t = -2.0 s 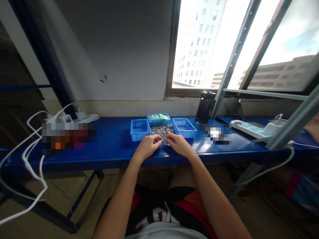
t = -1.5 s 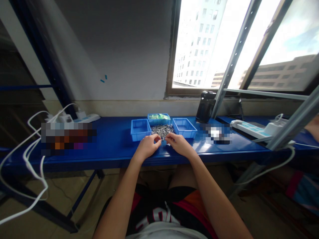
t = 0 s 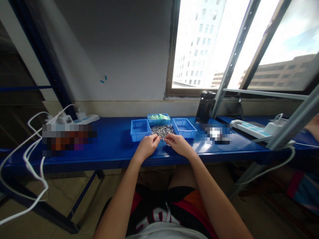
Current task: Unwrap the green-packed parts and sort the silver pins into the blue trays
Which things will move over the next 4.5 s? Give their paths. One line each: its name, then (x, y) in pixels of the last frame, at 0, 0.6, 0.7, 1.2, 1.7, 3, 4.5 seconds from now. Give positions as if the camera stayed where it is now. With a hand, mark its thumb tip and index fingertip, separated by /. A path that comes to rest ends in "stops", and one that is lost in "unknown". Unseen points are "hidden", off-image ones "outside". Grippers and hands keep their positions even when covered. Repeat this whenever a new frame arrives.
right hand: (166, 140)/(166, 143) (164, 142)/(163, 145) (164, 142)/(162, 143) (165, 140)/(164, 143) (167, 139)/(166, 141) (166, 141)/(166, 143) (176, 131)/(178, 125)

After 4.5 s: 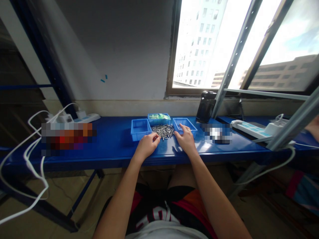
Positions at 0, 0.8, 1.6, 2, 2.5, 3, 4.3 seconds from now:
right hand: (176, 131)/(178, 124) (185, 138)/(183, 137) (167, 139)/(166, 138) (164, 142)/(163, 140) (165, 142)/(166, 141) (165, 142)/(165, 142) (168, 140)/(164, 140)

